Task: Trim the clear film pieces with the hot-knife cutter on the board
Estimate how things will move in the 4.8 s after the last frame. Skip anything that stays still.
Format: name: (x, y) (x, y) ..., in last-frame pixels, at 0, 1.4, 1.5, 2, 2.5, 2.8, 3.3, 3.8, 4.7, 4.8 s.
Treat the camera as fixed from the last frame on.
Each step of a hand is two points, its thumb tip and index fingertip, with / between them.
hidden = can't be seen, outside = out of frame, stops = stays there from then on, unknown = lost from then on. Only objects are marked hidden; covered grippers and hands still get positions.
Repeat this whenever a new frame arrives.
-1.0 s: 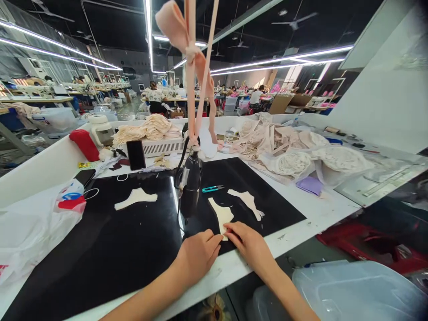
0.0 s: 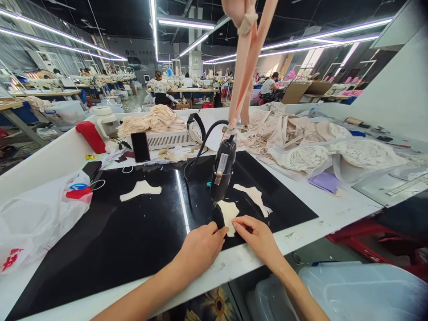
clear film piece: (229, 214) (236, 240) (219, 242) (180, 252) (160, 247) (155, 252) (156, 241) (161, 235) stops
left hand: (221, 239)/(227, 230) (211, 219)/(222, 231) (206, 220)/(215, 233) (175, 239)/(175, 241) (155, 236)/(154, 238) (152, 238)/(150, 240) (152, 224)/(155, 223) (154, 229)/(159, 227) stops
right hand: (234, 223)/(231, 227) (254, 222)/(241, 228) (237, 230)/(227, 237) (198, 240)/(197, 235) (178, 245)/(179, 239) (175, 251)/(175, 247) (182, 240)/(176, 239) (241, 208)/(238, 206) (241, 190)/(244, 186) (241, 190)/(244, 186)

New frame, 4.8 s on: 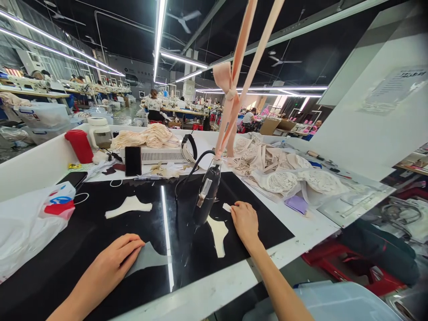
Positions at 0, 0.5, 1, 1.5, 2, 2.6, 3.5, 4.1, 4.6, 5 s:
clear film piece: hidden hidden (242, 201) (257, 208) (252, 222) (257, 228) (172, 292) (156, 284) (156, 281) (153, 284)
left hand: (139, 251)/(144, 247) (139, 251)/(145, 247) (139, 251)/(145, 247) (139, 251)/(144, 245) (138, 251)/(143, 245) (137, 250)/(141, 244) (169, 272)/(164, 280) (142, 264)/(134, 280) (133, 265)/(120, 286) (130, 263)/(114, 289)
right hand: (230, 209)/(232, 205) (233, 209)/(236, 208) (243, 201)/(242, 202) (260, 197)/(257, 196) (256, 210)/(252, 212) (262, 216)/(257, 218) (165, 269)/(160, 271) (164, 287)/(170, 297) (172, 280)/(185, 297) (172, 287)/(187, 305)

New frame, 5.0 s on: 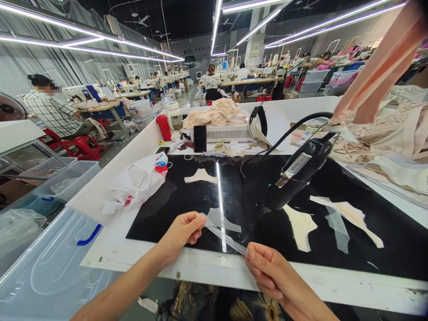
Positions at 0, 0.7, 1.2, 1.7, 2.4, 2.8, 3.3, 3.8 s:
clear film piece: (226, 238) (222, 250) (219, 249) (224, 238) (222, 219) stops
left hand: (208, 216)/(197, 229) (204, 229)/(198, 236) (209, 245)/(211, 251) (225, 237)/(220, 240) (217, 210)/(218, 214) (216, 217)/(213, 219) stops
right hand: (245, 248)/(258, 269) (249, 235)/(232, 247) (225, 239)/(226, 249) (227, 228)/(227, 231) (231, 219)/(225, 216) (232, 223)/(224, 218) stops

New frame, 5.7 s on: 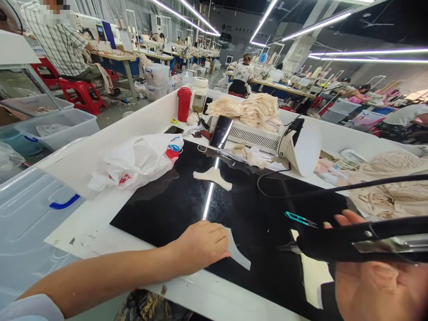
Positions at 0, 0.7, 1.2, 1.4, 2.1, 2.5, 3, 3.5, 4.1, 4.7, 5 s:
black hot-knife cutter: (371, 243) (315, 206) (315, 208) (314, 207) (307, 205) (310, 206) (392, 267) (384, 268) (399, 274) (393, 271) (403, 284)
clear film piece: (232, 247) (232, 246) (232, 246) (233, 246) (232, 246) (232, 246) (229, 242) (230, 242) (225, 233) stops
clear film piece: (232, 247) (232, 247) (232, 246) (232, 247) (232, 246) (232, 246) (228, 242) (229, 242) (224, 233) stops
left hand: (231, 254)/(225, 245) (232, 255)/(226, 245) (230, 254)/(224, 245) (231, 253)/(226, 244) (230, 254)/(224, 245) (233, 265)/(227, 246) (230, 267)/(230, 248) (229, 265)/(230, 247) (240, 282)/(243, 264) stops
right hand: (357, 247)/(394, 224) (273, 207)/(294, 195) (271, 205)/(293, 197) (272, 203)/(295, 195) (269, 202)/(284, 191) (270, 201)/(287, 192) (334, 253)/(347, 235) (323, 256)/(340, 236) (322, 256)/(340, 240) (317, 253)/(338, 240) (325, 264)/(340, 245)

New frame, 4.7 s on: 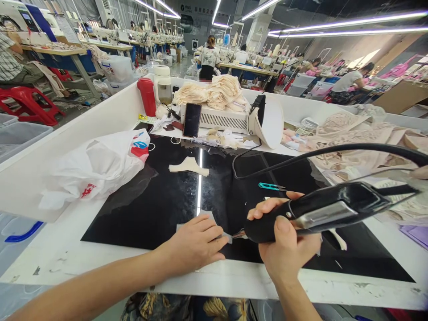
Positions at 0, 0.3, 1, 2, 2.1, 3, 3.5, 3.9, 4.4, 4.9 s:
black hot-knife cutter: (314, 212) (319, 220) (295, 206) (232, 189) (236, 191) (234, 192) (234, 193) (233, 191) (233, 197) (276, 192)
clear film piece: (208, 218) (207, 218) (206, 226) (196, 228) (199, 229) (195, 231) (195, 231) (194, 230) (192, 231) (204, 230)
clear film piece: (208, 218) (207, 218) (206, 226) (196, 228) (199, 229) (195, 231) (195, 231) (194, 230) (192, 231) (204, 230)
left hand: (226, 257)/(227, 241) (226, 255)/(227, 241) (187, 233)/(190, 221) (181, 225)/(187, 222) (186, 233)/(187, 225) (183, 233)/(183, 230) (183, 234)/(184, 226) (182, 232)/(184, 226) (178, 226)/(186, 227) (186, 228)/(196, 235)
right hand: (275, 213)/(291, 197) (280, 221)/(292, 201) (255, 210)/(267, 190) (203, 197)/(218, 178) (208, 195)/(223, 177) (203, 201)/(219, 182) (204, 201)/(219, 181) (201, 197)/(216, 181) (202, 204)/(216, 186) (237, 192)/(257, 181)

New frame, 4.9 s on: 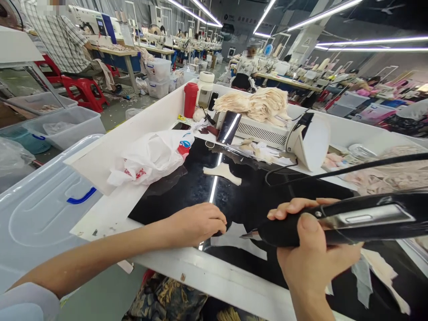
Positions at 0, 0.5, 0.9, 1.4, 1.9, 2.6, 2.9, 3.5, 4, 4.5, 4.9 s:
black hot-knife cutter: (351, 220) (337, 219) (329, 219) (327, 218) (327, 227) (358, 228) (363, 231) (323, 213) (323, 213) (333, 215) (323, 214)
clear film piece: (235, 237) (238, 241) (237, 239) (237, 240) (233, 239) (234, 228) (225, 217) (225, 227) stops
clear film piece: (235, 237) (238, 241) (237, 239) (237, 240) (233, 239) (234, 228) (225, 217) (225, 227) stops
left hand: (217, 230)/(225, 239) (223, 255)/(241, 234) (223, 259)/(240, 231) (223, 260)/(240, 231) (222, 260)/(243, 231) (221, 233)/(220, 233) (213, 201)/(220, 207) (221, 251)/(238, 225) stops
right hand: (296, 209)/(321, 203) (288, 209)/(309, 202) (280, 208)/(302, 201) (280, 208)/(301, 202) (277, 218)/(295, 210) (306, 217)/(326, 208) (309, 217)/(330, 211) (279, 202)/(304, 200) (280, 202)/(305, 201) (287, 202)/(310, 200) (280, 203)/(304, 201)

